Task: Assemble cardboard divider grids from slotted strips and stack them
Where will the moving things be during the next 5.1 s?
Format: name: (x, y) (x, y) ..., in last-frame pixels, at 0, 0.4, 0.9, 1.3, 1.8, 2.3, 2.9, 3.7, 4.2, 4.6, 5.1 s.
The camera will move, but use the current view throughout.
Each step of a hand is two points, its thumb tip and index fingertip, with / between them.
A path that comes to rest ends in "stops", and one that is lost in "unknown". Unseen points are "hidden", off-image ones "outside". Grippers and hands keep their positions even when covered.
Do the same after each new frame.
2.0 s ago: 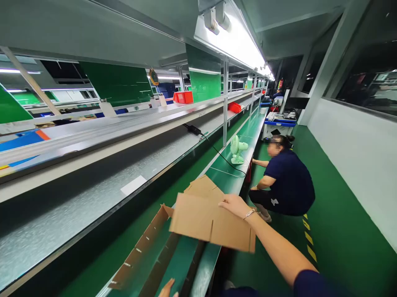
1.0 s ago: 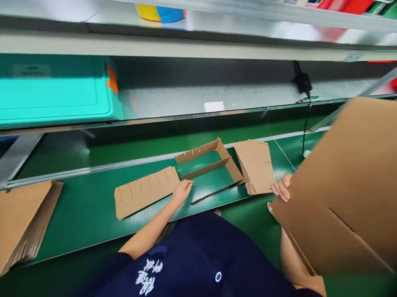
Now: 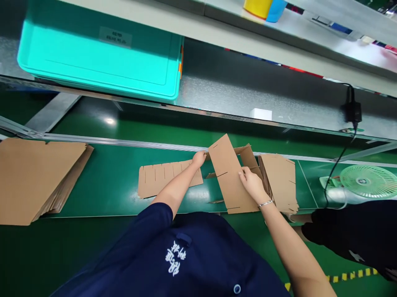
short slotted cardboard strip: (233, 175) (225, 174) (219, 172) (218, 172) (214, 173) (211, 171) (209, 176) (214, 181) stops
short slotted cardboard strip: (280, 181) (280, 181) (280, 181) (280, 181) (280, 181) (280, 181) (280, 181) (282, 180) (232, 168) (231, 167) (226, 166)
left hand: (205, 156)/(206, 155) (207, 154)/(207, 156) (205, 155)/(205, 157) (208, 177)/(210, 176) (208, 181)/(209, 178) (214, 203)/(213, 204) (200, 168)/(202, 163) (212, 172)/(212, 165) (212, 161)/(210, 152) (215, 168)/(215, 159) (215, 167)/(214, 159)
right hand: (241, 173)/(240, 172) (232, 172)/(234, 168) (225, 168)/(227, 167) (224, 167)/(226, 166) (217, 171)/(221, 170) (214, 174)/(216, 173) (208, 178)/(208, 166) (282, 206)/(286, 201) (254, 190)/(251, 183) (248, 190)/(247, 182) (237, 191)/(238, 182)

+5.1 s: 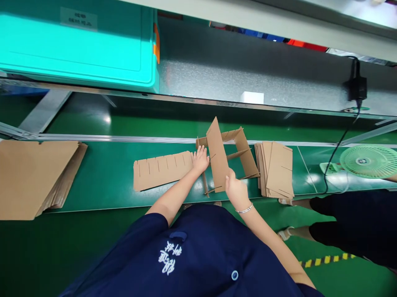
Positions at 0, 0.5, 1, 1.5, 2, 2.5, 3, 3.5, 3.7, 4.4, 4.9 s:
short slotted cardboard strip: (218, 155) (209, 158) (214, 159) (212, 160) (216, 158) (219, 162) (220, 164) (219, 165) stops
partly assembled cardboard divider grid: (226, 159) (226, 159) (226, 159) (226, 159) (226, 159) (226, 159) (226, 159) (226, 159) (226, 159) (226, 159) (233, 167)
left hand: (207, 157)/(207, 149) (206, 157)/(205, 148) (207, 158)/(205, 149) (210, 151)/(208, 140) (204, 158)/(204, 147) (207, 162)/(207, 150) (206, 162)/(208, 151) (206, 163)/(207, 150) (206, 163)/(207, 150) (206, 164)/(208, 150) (209, 165)/(212, 151)
right hand: (227, 179)/(229, 170) (224, 181)/(226, 172) (224, 184)/(225, 174) (218, 175)/(221, 163) (226, 173)/(228, 165) (220, 171)/(224, 171) (221, 159)/(222, 161) (217, 151)/(218, 151) (218, 151)/(218, 151) (214, 152)/(216, 154) (219, 152)/(221, 154)

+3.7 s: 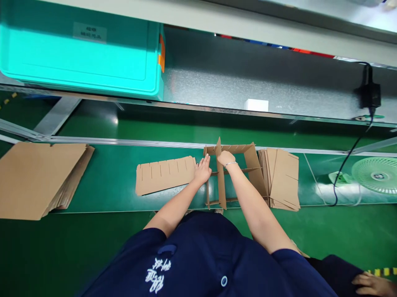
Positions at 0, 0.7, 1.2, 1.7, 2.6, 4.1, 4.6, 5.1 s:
short slotted cardboard strip: (221, 174) (218, 176) (217, 176) (222, 176) (222, 176) (223, 187) (270, 198) (270, 198)
short slotted cardboard strip: (285, 178) (285, 178) (285, 178) (285, 178) (285, 178) (285, 178) (291, 181) (295, 183)
partly assembled cardboard divider grid: (234, 173) (234, 173) (236, 177) (236, 176) (237, 178) (239, 180) stops
left hand: (208, 169)/(210, 157) (208, 171)/(210, 157) (211, 171)/(215, 157) (211, 171)/(214, 156) (212, 171)/(213, 156) (222, 166)/(221, 152) (229, 171)/(232, 162) (219, 170)/(218, 163)
right hand: (221, 158)/(221, 158) (216, 158)/(218, 161) (222, 159)/(223, 161) (226, 159)/(226, 159) (221, 159)/(222, 160) (226, 179)/(229, 174) unknown

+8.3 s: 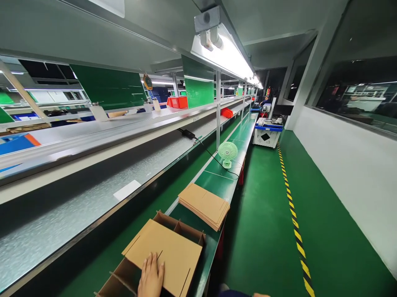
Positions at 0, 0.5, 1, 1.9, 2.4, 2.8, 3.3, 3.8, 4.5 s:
white earbud case: hidden hidden hidden (202, 253) (195, 266) (183, 268) (191, 292) outside outside
left hand: (161, 265)/(154, 254) (160, 265)/(154, 255) (161, 264)/(157, 254) (198, 263)/(203, 257) (196, 271)/(196, 268) (184, 275)/(185, 269) outside/(192, 295) outside outside

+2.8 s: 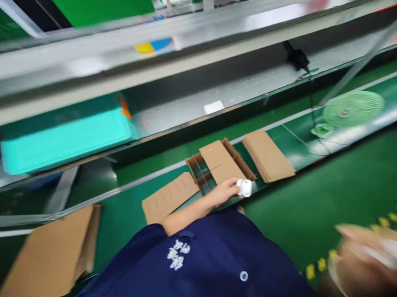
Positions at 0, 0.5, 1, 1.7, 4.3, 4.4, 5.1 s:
white earbud case: (244, 188) (246, 205) (240, 215) (240, 219) hidden hidden hidden
left hand: (245, 193)/(245, 190) (244, 207)/(245, 206) (237, 215)/(237, 215) (242, 216)/(244, 215) outside outside unknown

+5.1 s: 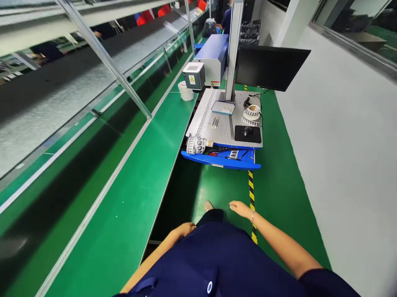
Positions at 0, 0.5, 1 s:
right hand: (230, 209)/(229, 210) (230, 168)/(229, 167) (231, 169)/(230, 170)

